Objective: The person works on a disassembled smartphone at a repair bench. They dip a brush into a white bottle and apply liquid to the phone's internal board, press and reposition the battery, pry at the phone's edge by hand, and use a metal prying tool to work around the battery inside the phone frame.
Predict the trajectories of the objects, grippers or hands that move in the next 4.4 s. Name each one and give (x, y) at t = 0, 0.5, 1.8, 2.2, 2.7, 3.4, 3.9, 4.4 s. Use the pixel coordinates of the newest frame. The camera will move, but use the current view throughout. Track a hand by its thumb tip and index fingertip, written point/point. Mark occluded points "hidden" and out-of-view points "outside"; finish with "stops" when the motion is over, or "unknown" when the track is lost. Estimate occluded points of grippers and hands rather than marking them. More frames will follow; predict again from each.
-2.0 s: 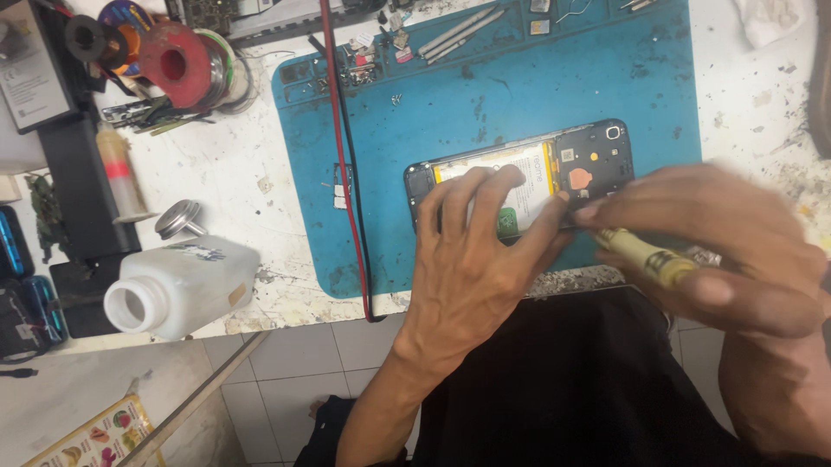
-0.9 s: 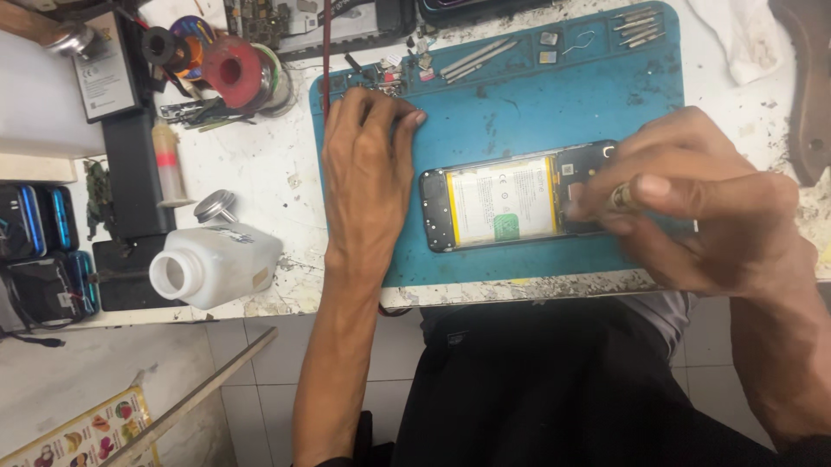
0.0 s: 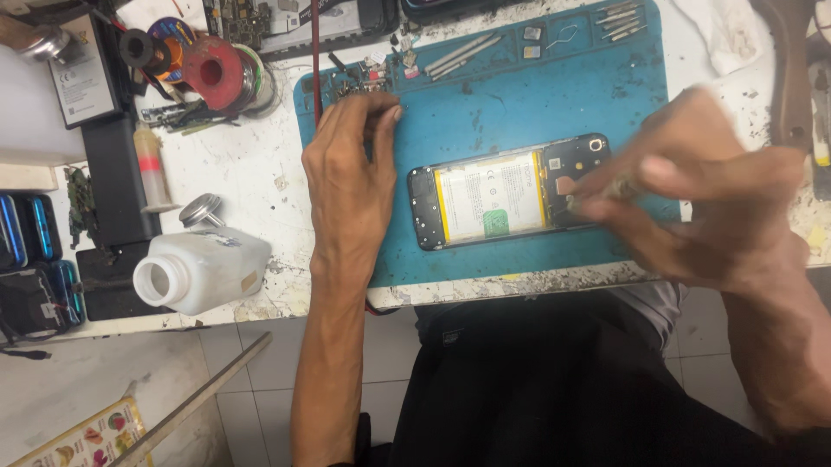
yellow precision screwdriver: (615, 189) (715, 195) (698, 236) (689, 173) (658, 186) (593, 162) (585, 163) (605, 156)
left hand: (393, 112)/(388, 103) (476, 199)/(450, 176) (564, 236)/(539, 199) (572, 293)/(554, 218) (568, 292)/(553, 222) (582, 294)/(555, 222) (403, 125)/(382, 106) (403, 114)/(395, 110)
right hand: (587, 221)/(626, 156) (698, 233)/(739, 140) (713, 222)/(663, 215) (626, 178)/(650, 155) (598, 193)/(615, 168) (590, 217)/(635, 137) (561, 210)/(608, 138) (569, 192)/(626, 107)

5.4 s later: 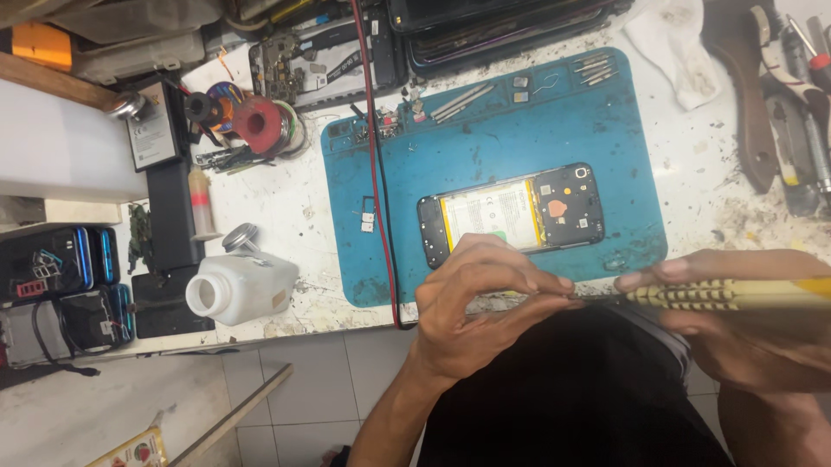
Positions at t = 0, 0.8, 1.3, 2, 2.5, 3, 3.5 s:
yellow precision screwdriver: (727, 294) (678, 273) (715, 155) (684, 161) (636, 197) (613, 140) (613, 149)
opened smartphone with exposed battery: (510, 217) (510, 217) (510, 213) (490, 220) (492, 218) (496, 211) (496, 211)
left hand: (565, 306)/(534, 280) (565, 270)/(541, 233) (560, 260)/(535, 199) (581, 280)/(562, 218) (578, 277)/(561, 218) (430, 158)/(417, 130) (422, 144)/(418, 137)
right hand: (680, 331)/(673, 285) (620, 304)/(613, 249) (674, 165)/(702, 130) (630, 176)/(670, 121) (598, 204)/(577, 176) (614, 167)/(648, 116) (577, 183)/(633, 109)

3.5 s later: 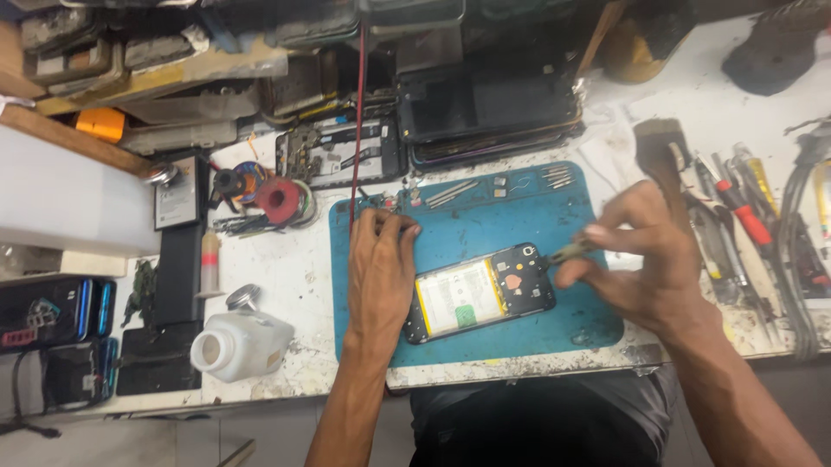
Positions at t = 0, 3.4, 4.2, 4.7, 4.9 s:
yellow precision screwdriver: (574, 249) hidden hidden hidden (555, 321)

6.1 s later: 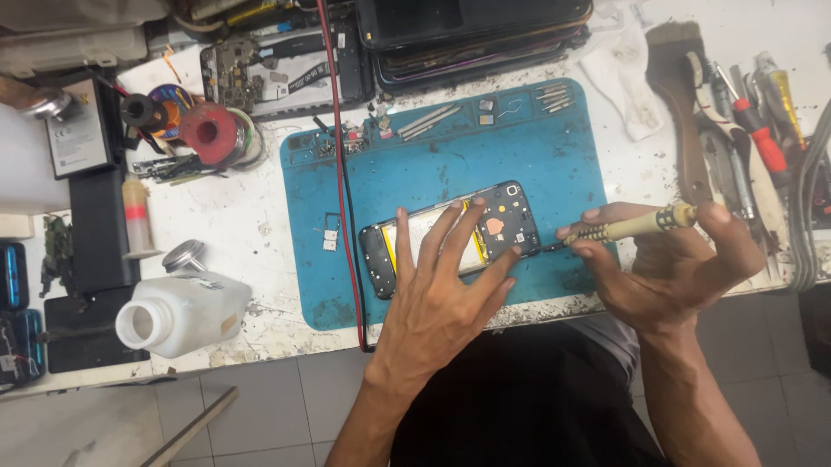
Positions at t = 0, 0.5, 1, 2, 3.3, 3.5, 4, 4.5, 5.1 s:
yellow precision screwdriver: (626, 228) (613, 235) (578, 231) (578, 225) (661, 203) (699, 268) (672, 317) (663, 334) (620, 158)
left hand: (513, 287)/(514, 253) (513, 288)/(514, 254) (475, 255)/(470, 220) (376, 182)/(377, 170) (497, 276)/(481, 261) (538, 311)/(518, 292) (536, 327)/(523, 310) (528, 306)/(517, 290) (538, 301)/(496, 244)
right hand: (585, 238)/(688, 202) (574, 243)/(664, 223) (566, 254)/(604, 209) (562, 246)/(600, 190) (615, 230)/(702, 180) (655, 273)/(682, 243) (612, 323)/(616, 299) (606, 341)/(592, 301) (580, 193)/(593, 161)

